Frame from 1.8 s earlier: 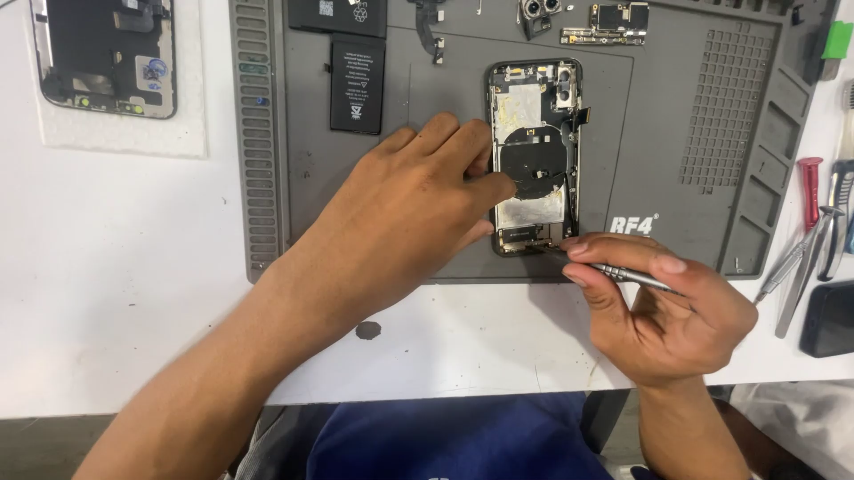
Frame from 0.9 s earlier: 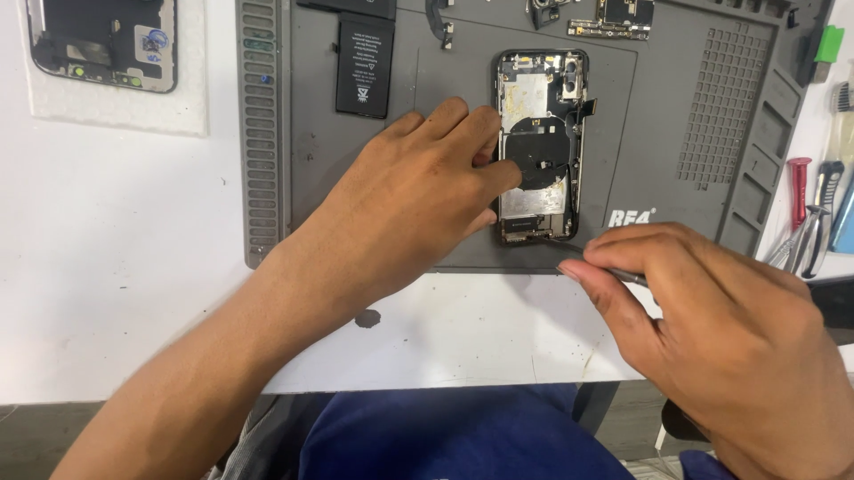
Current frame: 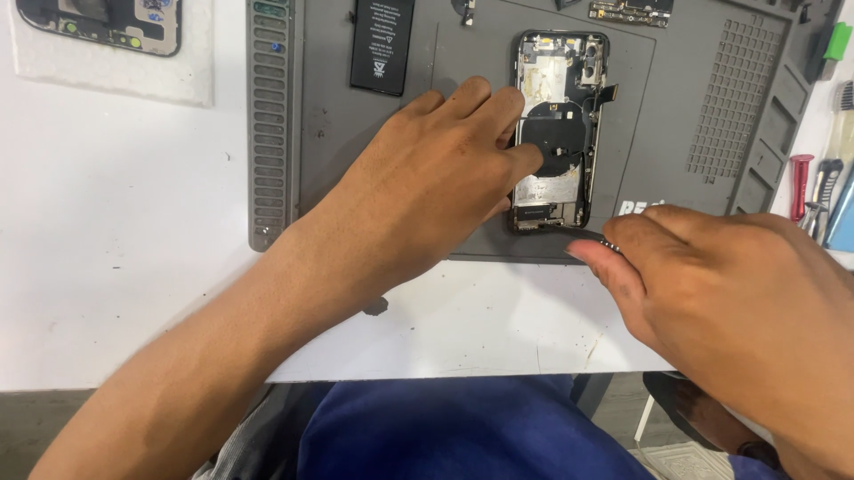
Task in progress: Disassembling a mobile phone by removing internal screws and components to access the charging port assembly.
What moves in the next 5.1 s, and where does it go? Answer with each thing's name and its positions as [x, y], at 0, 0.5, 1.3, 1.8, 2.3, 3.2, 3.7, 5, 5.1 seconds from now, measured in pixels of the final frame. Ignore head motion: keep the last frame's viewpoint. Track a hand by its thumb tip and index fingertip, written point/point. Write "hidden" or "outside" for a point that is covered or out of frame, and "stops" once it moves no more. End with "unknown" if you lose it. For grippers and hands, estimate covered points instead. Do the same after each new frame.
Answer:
opened phone housing: [558, 132] [559, 133] [555, 132] [560, 131] [556, 131] [559, 130] [563, 132] [592, 127] [586, 128]
dark precision screwdriver with silver cap: [610, 245] [606, 241] [608, 241] [586, 237] [580, 235] [608, 253] [635, 252] [605, 217] [602, 212]
metal tweezers: hidden hidden hidden hidden hidden hidden hidden [809, 245] outside
left hand: [488, 175]/[495, 178] [474, 166]/[487, 187] [446, 166]/[491, 185] [464, 168]/[498, 192] [464, 172]/[496, 193] [503, 214]/[535, 229] [520, 209]/[527, 228] [608, 238]/[587, 215] [604, 233]/[580, 211]
right hand: [580, 259]/[637, 260] [589, 271]/[645, 255] [583, 249]/[636, 256] [586, 266]/[639, 262] [599, 275]/[613, 245] [596, 229]/[589, 245] [593, 251]/[650, 228] [798, 262]/[818, 251] [840, 274]/[816, 277]

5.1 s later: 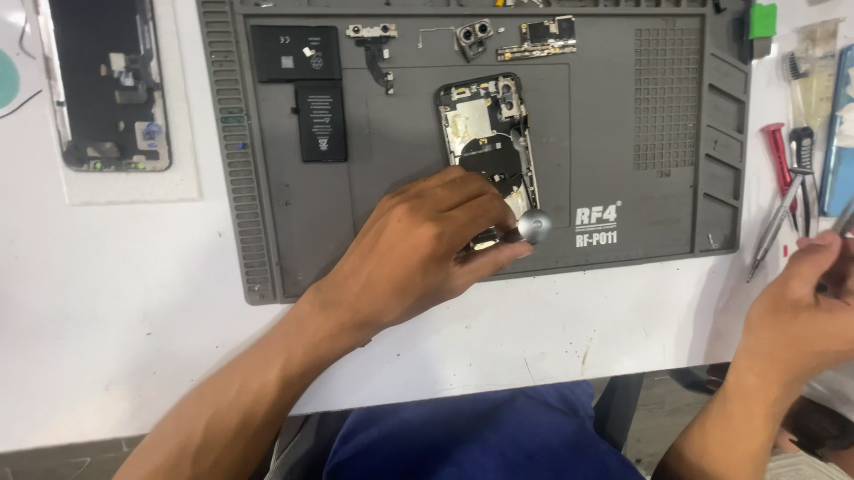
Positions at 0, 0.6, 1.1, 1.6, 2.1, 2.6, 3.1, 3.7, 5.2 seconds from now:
dark precision screwdriver with silver cap: [519, 231] [529, 231] [517, 219] [516, 218] [516, 216] [506, 212] [506, 211] [503, 212] [491, 212]
metal tweezers: [845, 227] [561, 277] [559, 274] [558, 270] [557, 269] [570, 261] [554, 272] [581, 259] [758, 221]
left hand: [526, 249]/[500, 233] [535, 251]/[505, 230] [533, 244]/[492, 224] [533, 244]/[491, 224] [532, 243]/[487, 224] [531, 240]/[489, 216] [532, 238]/[469, 227] [530, 240]/[481, 219] [526, 238]/[490, 215]
right hand: [836, 243]/[814, 249] [565, 264]/[562, 260] [563, 263]/[563, 258] [571, 257]/[570, 260] [565, 254]/[567, 264] [582, 256]/[582, 257] [562, 260]/[560, 261] [592, 256]/[594, 252] [754, 227]/[773, 208]

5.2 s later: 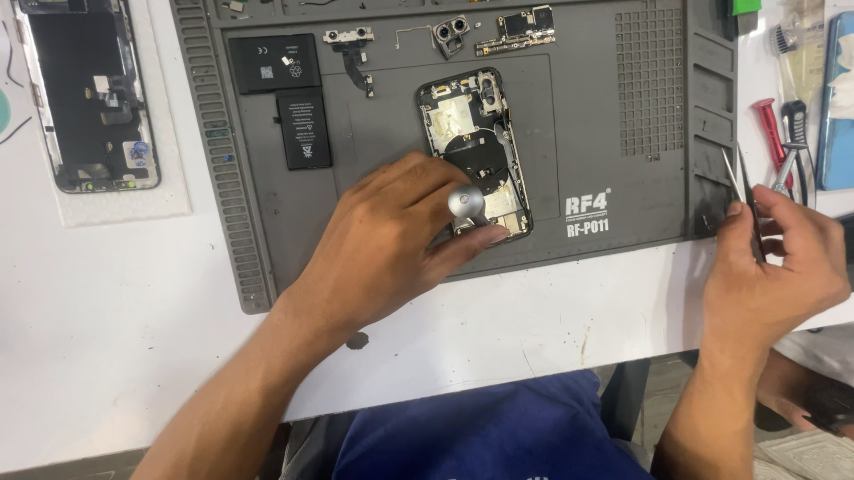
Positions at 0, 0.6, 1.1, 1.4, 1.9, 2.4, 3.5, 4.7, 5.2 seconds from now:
opened phone housing: [475, 157] [468, 156] [457, 157] [458, 160] [463, 157] [464, 157] [464, 162] [439, 167] [438, 165]
dark precision screwdriver with silver cap: [468, 208] [479, 209] [523, 239] [528, 234] [521, 242] [521, 242] [506, 253] [553, 252] [546, 247]
metal tweezers: [745, 200] [740, 217] stops
left hand: [503, 233]/[467, 211] [498, 241]/[464, 220] [504, 233]/[473, 243] [488, 248]/[492, 227] [480, 252]/[493, 237] [480, 250]/[495, 232] [482, 252]/[492, 239] [485, 231]/[482, 260] [479, 222]/[466, 256]
right hand: [744, 206]/[761, 186] [667, 223]/[694, 192] [510, 250]/[551, 237] [532, 240]/[568, 220] [520, 245]/[545, 234] [518, 245]/[543, 233] [500, 253]/[527, 257] [544, 239]/[562, 256] [538, 237]/[555, 248]

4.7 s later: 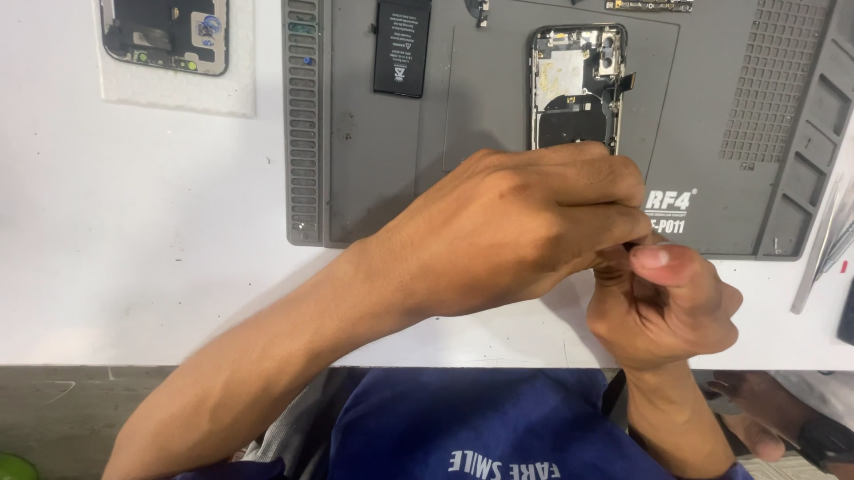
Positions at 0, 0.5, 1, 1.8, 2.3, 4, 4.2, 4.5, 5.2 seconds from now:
opened phone housing: [575, 124] [567, 122] [566, 125] [568, 127] [565, 126] [570, 124] [587, 125] stops
dark precision screwdriver with silver cap: [634, 248] [637, 240] [636, 236] [632, 239] [635, 241] [613, 242] [612, 239] stops
metal tweezers: [818, 251] [818, 251] [818, 251] [818, 251] [818, 251] [818, 251] [818, 251] [818, 251] [693, 246]
left hand: [608, 208]/[599, 239] [593, 197]/[577, 231] [600, 220]/[620, 224] [614, 227]/[591, 225] [594, 200]/[592, 224] [624, 258]/[601, 231] [623, 252]/[587, 220] [632, 264]/[658, 221] [616, 247]/[597, 226]
right hand: [621, 232]/[650, 253] [622, 229]/[660, 242] [581, 240]/[657, 233] [607, 227]/[653, 241] [584, 243]/[655, 239] unknown

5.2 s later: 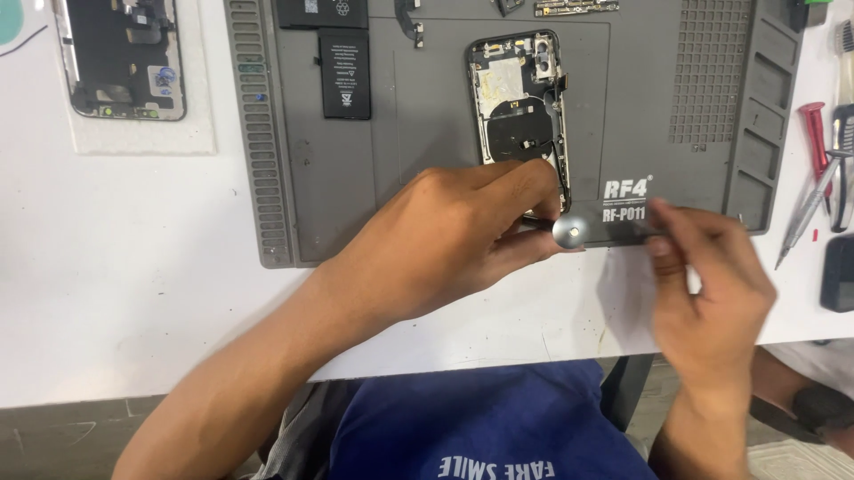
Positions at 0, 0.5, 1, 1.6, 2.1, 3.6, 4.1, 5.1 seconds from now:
opened phone housing: [519, 127] [518, 129] [518, 126] [518, 127] [520, 127] [525, 125] [540, 122] [539, 123]
dark precision screwdriver with silver cap: [554, 228] [549, 222] [553, 223] [552, 220] [552, 220] [550, 211] [555, 201] [558, 197]
metal tweezers: [657, 229] [599, 242] hidden hidden hidden [630, 202] [728, 180] [716, 182]
left hand: [561, 239]/[537, 220] [568, 235]/[537, 219] [567, 236]/[536, 220] [568, 236]/[534, 218] [566, 234]/[538, 218] [578, 228]/[537, 209] [569, 228]/[534, 202] [565, 226]/[537, 202]
right hand: [664, 235]/[665, 206] [581, 235]/[573, 207] [589, 215]/[580, 221] [580, 219]/[571, 221] [576, 222]/[570, 218] [638, 199]/[644, 195] [727, 166]/[734, 159] [719, 180]/[725, 164]

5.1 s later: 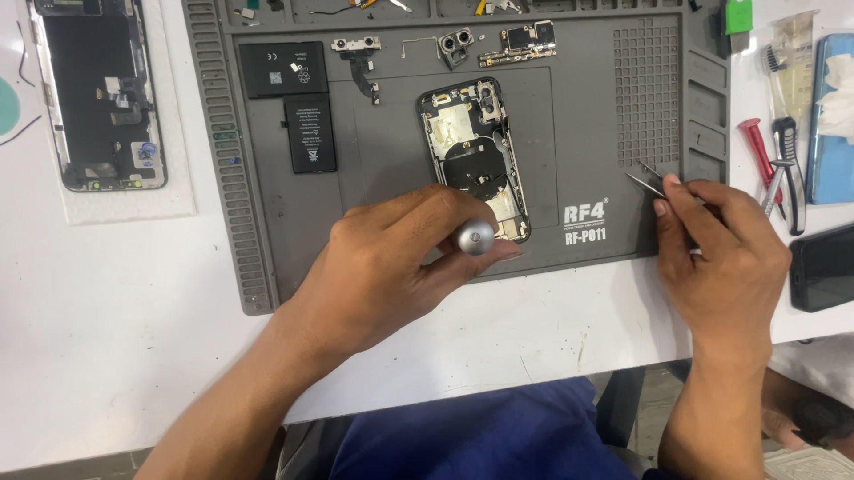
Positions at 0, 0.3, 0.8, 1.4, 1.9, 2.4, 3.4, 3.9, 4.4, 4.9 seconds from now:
opened phone housing: [472, 165] [474, 167] [485, 163] [456, 171] [458, 166] [470, 164] [479, 223] [494, 239] [496, 250] [513, 255]
dark precision screwdriver with silver cap: [474, 237] [478, 242] [495, 222] [440, 240] [474, 276] [599, 207] [632, 187] stops
metal tweezers: [667, 195] [660, 201] [701, 223] [744, 226] [734, 238] stops
left hand: [507, 255]/[478, 235] [511, 256]/[482, 235] [511, 246]/[495, 216] [488, 249]/[488, 232] [526, 308]/[526, 276] [430, 209]/[432, 231] [476, 267]/[473, 172] [501, 273]/[482, 180] [507, 285]/[485, 186] [511, 298]/[496, 192]
right hand: [669, 193]/[672, 179] [672, 210]/[664, 187] [705, 219]/[712, 199] [747, 229]/[769, 201] [519, 286]/[605, 251] [601, 213]/[613, 193] [570, 238]/[573, 203] [571, 295]/[576, 231] [585, 312]/[579, 251] [590, 320]/[580, 269]

